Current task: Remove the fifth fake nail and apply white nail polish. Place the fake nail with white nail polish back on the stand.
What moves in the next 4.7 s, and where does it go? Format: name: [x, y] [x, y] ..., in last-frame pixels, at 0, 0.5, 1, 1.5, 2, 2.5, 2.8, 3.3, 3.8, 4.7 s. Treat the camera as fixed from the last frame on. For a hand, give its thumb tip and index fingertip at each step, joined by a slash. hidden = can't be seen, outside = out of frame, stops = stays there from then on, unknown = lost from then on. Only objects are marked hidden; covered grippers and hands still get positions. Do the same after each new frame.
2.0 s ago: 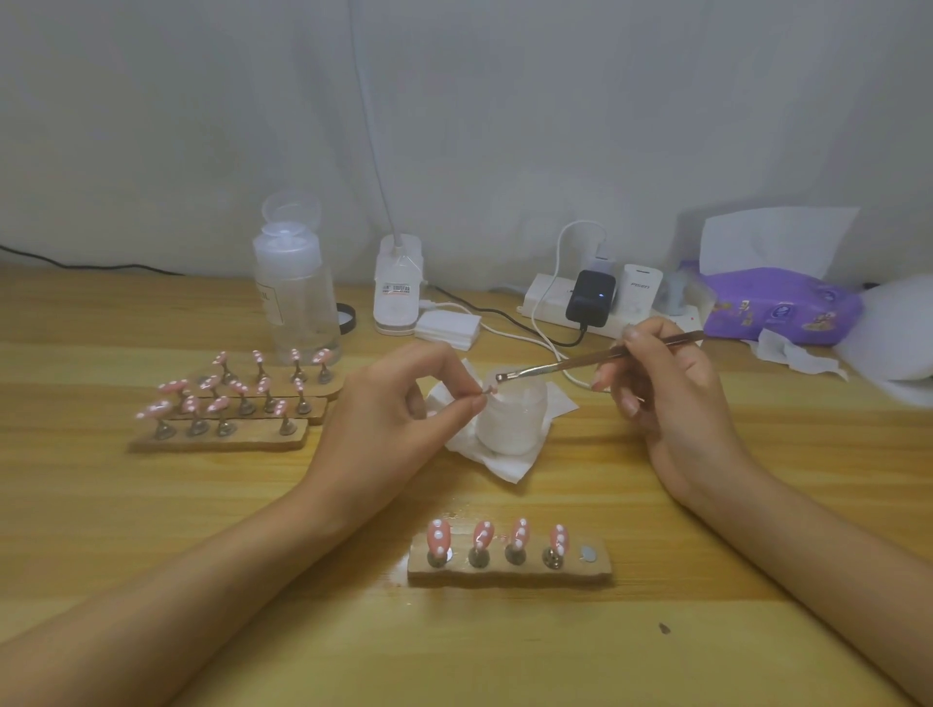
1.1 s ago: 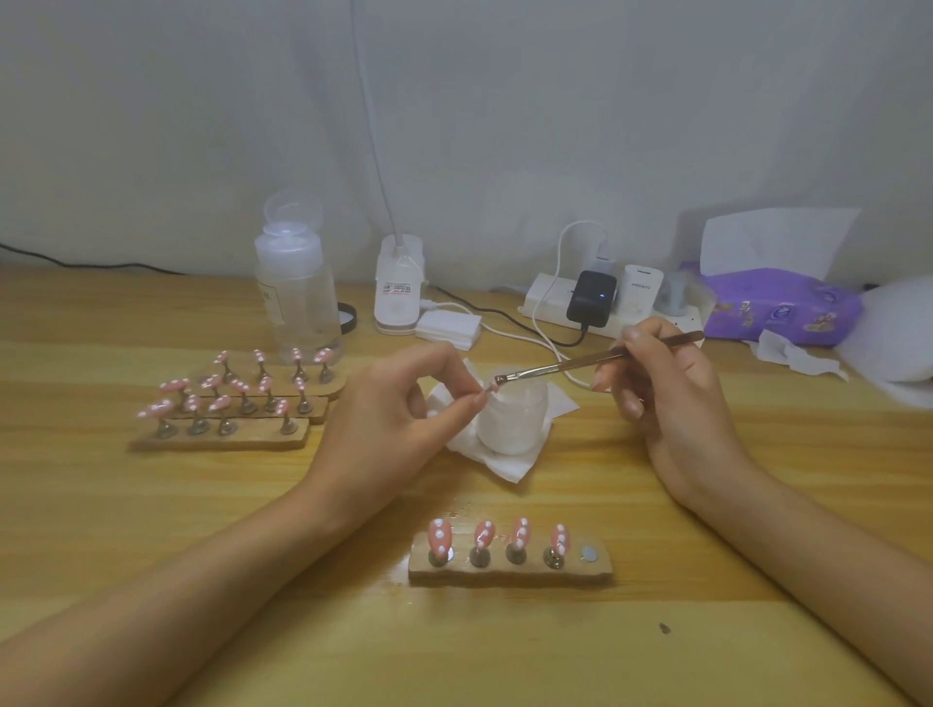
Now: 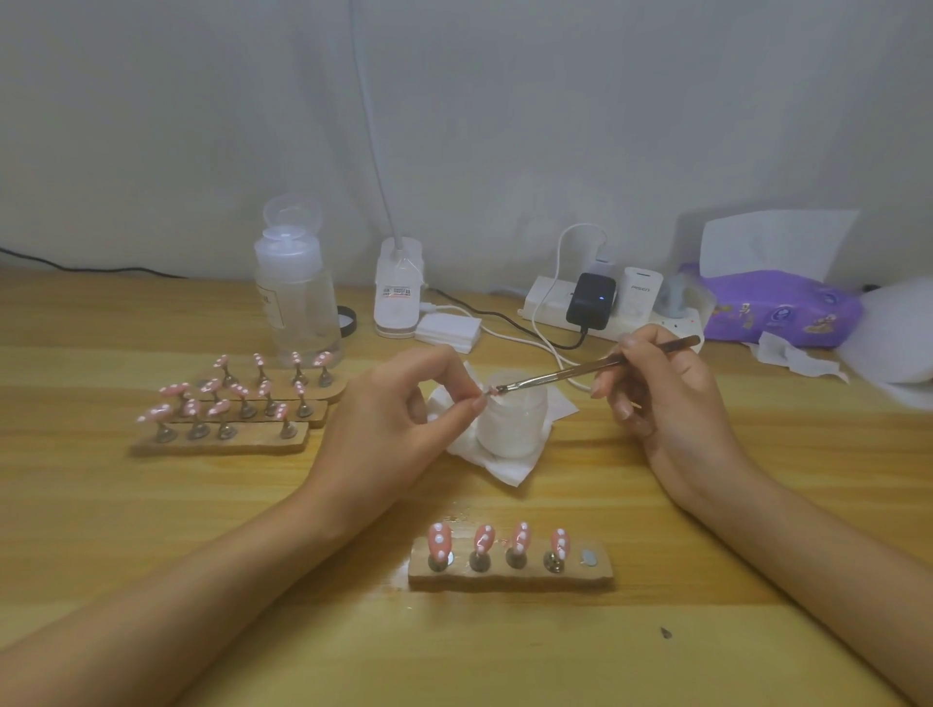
thin brown nail brush: [593, 366] [591, 365] [602, 359] [619, 357] [661, 345] [688, 358] [666, 356] [651, 359] [647, 359] [642, 347]
small pink dotted fake nail on metal peg: [487, 392] [488, 395] [488, 395] [491, 395] [489, 394] [488, 389] [499, 346] [630, 563] [614, 547] [614, 547]
large pink dotted fake nail on metal peg: [439, 545] [439, 545] [439, 545] [439, 545] [439, 545] [439, 545] [439, 545] hidden hidden [470, 554]
left hand: [482, 401]/[466, 412] [480, 404]/[469, 412] [485, 403]/[471, 412] [485, 403]/[470, 412] [486, 403]/[472, 409] [478, 392]/[480, 394] [522, 354]/[517, 350] [637, 566]/[637, 549] [547, 613]/[566, 471] [489, 572]/[473, 566]
right hand: [621, 333]/[625, 355] [616, 332]/[620, 357] [627, 328]/[628, 353] [643, 323]/[645, 348] [678, 318]/[675, 320] [703, 326]/[709, 311] [694, 334]/[696, 335] [674, 335]/[675, 339] [674, 334]/[674, 337] [665, 319]/[673, 338]

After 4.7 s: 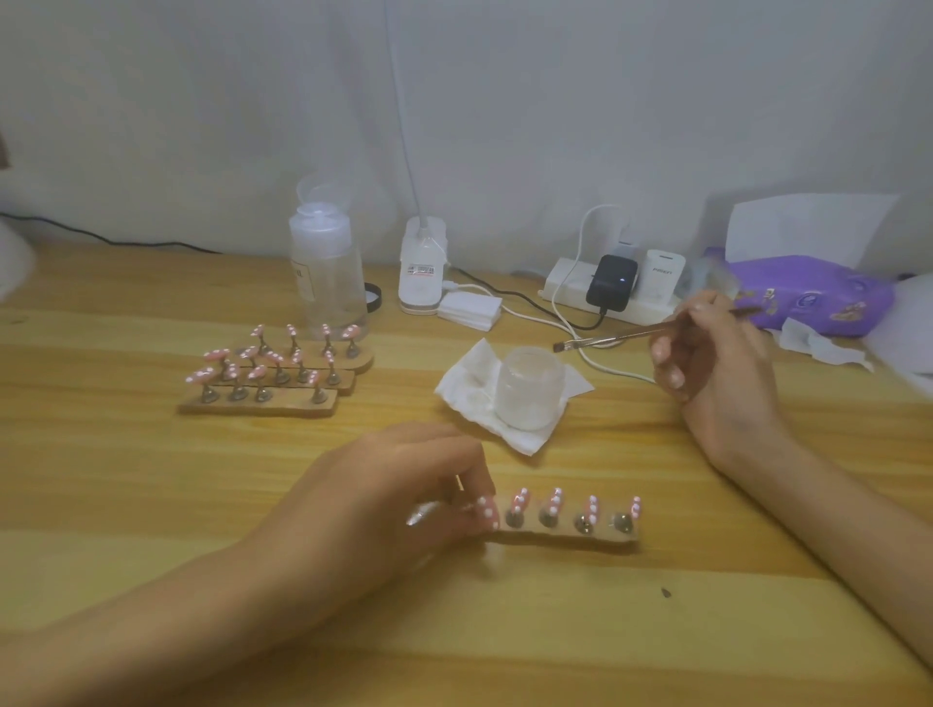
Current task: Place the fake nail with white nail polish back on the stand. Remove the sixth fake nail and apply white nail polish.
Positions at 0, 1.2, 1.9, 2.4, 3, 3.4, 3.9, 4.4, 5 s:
thin brown nail brush: [659, 328] [633, 343] [612, 334] [615, 339] [613, 338] [607, 335] [615, 336] [611, 340] [617, 335]
large pink dotted fake nail on metal peg: [485, 512] [494, 342] [506, 364] stops
left hand: [503, 526]/[488, 520] [490, 353]/[498, 343] [503, 366]/[500, 367] [499, 367]/[497, 367] [503, 370]/[497, 370] stops
right hand: [684, 301]/[690, 319] [664, 307]/[663, 330] [648, 301]/[644, 328] [643, 304]/[644, 333] [645, 303]/[639, 329] [643, 301]/[636, 329] [646, 303]/[644, 330] stops

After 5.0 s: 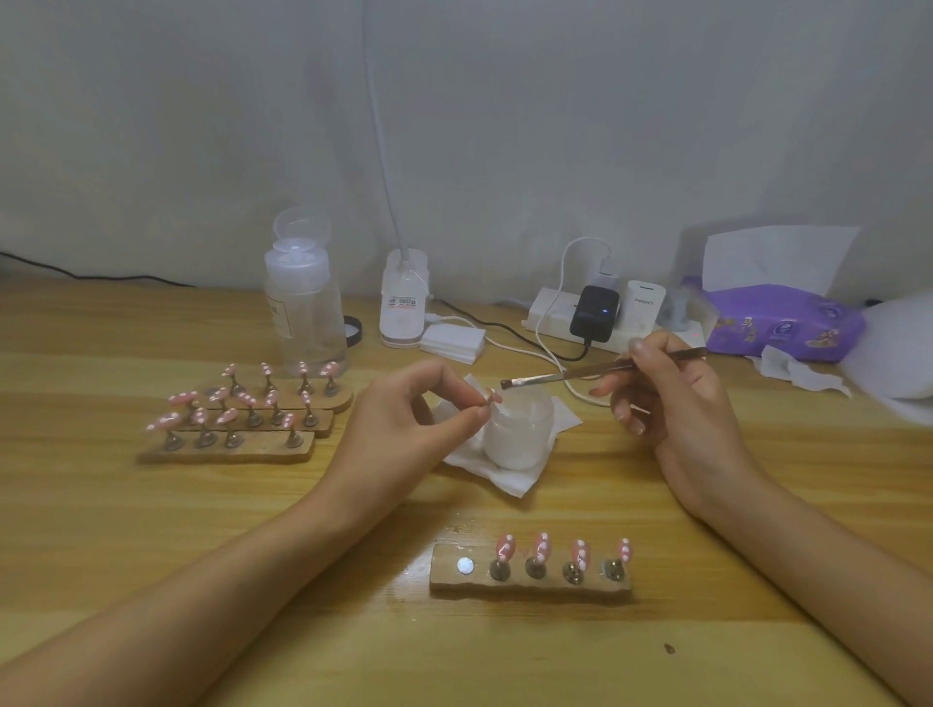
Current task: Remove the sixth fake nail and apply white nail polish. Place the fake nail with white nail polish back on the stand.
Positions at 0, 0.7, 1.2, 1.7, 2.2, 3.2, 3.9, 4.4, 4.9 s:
thin brown nail brush: [604, 369] [596, 373] [599, 369] [602, 375] [598, 376] [604, 369] [618, 368] [613, 372] [628, 376]
large pink dotted fake nail on metal peg: [493, 398] [491, 397] [492, 397] [492, 396] [493, 399] [492, 398] [491, 377] [468, 562] [459, 559]
left hand: [488, 408]/[479, 413] [486, 409]/[477, 414] [486, 409]/[480, 414] [488, 408]/[481, 413] [485, 407]/[481, 410] [489, 407]/[482, 407] [497, 390]/[491, 390] [469, 588]/[470, 571] [430, 488]/[430, 414]
right hand: [632, 335]/[632, 365] [623, 339]/[625, 370] [628, 333]/[631, 364] [626, 341]/[629, 369] [624, 340]/[620, 369] [633, 335]/[633, 364] [642, 335]/[647, 361] [637, 337]/[639, 365] [652, 343]/[651, 365]

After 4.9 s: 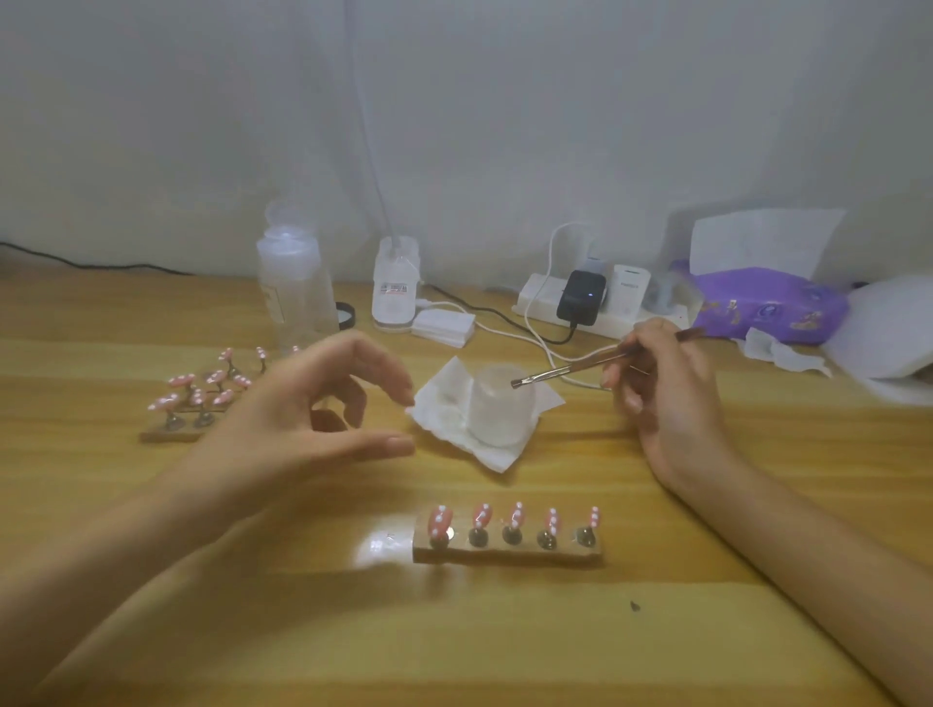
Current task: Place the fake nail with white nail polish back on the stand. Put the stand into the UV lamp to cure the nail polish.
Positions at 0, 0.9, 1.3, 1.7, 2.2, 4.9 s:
thin brown nail brush: [608, 357] [641, 353] [641, 358] [686, 312] [452, 351] [743, 412]
left hand: [409, 459]/[412, 392] [528, 422]/[501, 293] [528, 425]/[504, 291] [528, 401]/[500, 292] [447, 277]/[523, 298] [766, 352]/[806, 430]
right hand: [631, 325]/[629, 347] [669, 319]/[665, 342] [671, 335]/[669, 336] [719, 302]/[702, 303] [472, 364]/[426, 353] outside

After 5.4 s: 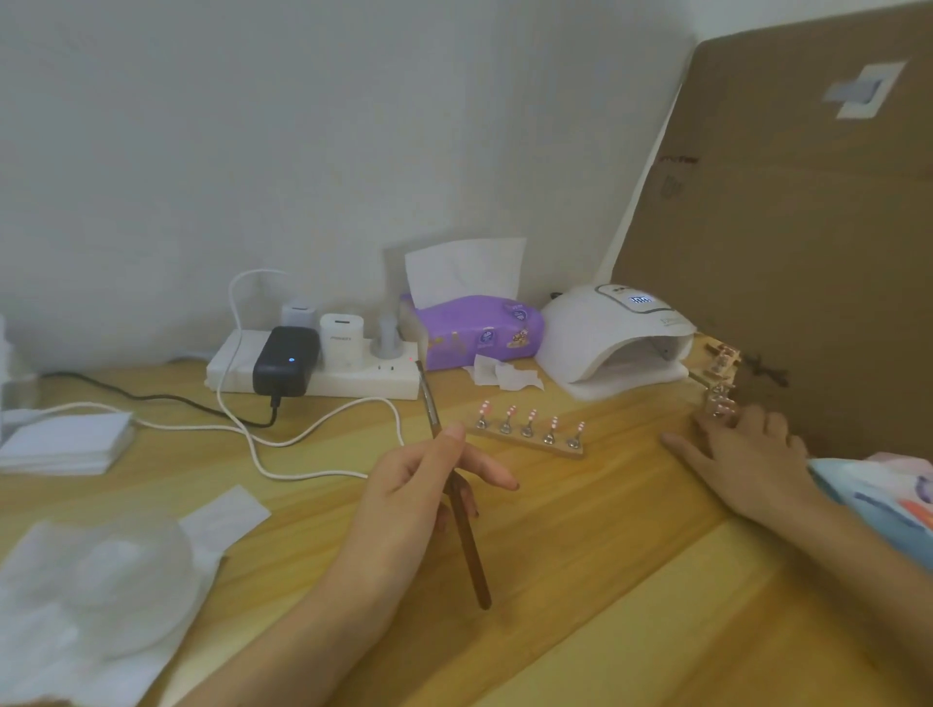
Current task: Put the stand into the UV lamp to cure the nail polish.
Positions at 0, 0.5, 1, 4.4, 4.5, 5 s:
thin brown nail brush: [453, 485] [455, 487] [454, 485] [375, 324] [327, 339] [307, 405]
wooden stand with pink nails: [719, 405] [705, 377] [712, 372] hidden hidden hidden
left hand: [458, 417]/[508, 488] [464, 418]/[514, 489] [465, 417]/[515, 489] [433, 541]/[448, 449] outside/[216, 562] unknown
right hand: [667, 432]/[697, 423] [688, 406]/[676, 394] [689, 397]/[678, 367] [389, 315]/[355, 322] [333, 332]/[303, 334] [325, 381]/[308, 404]

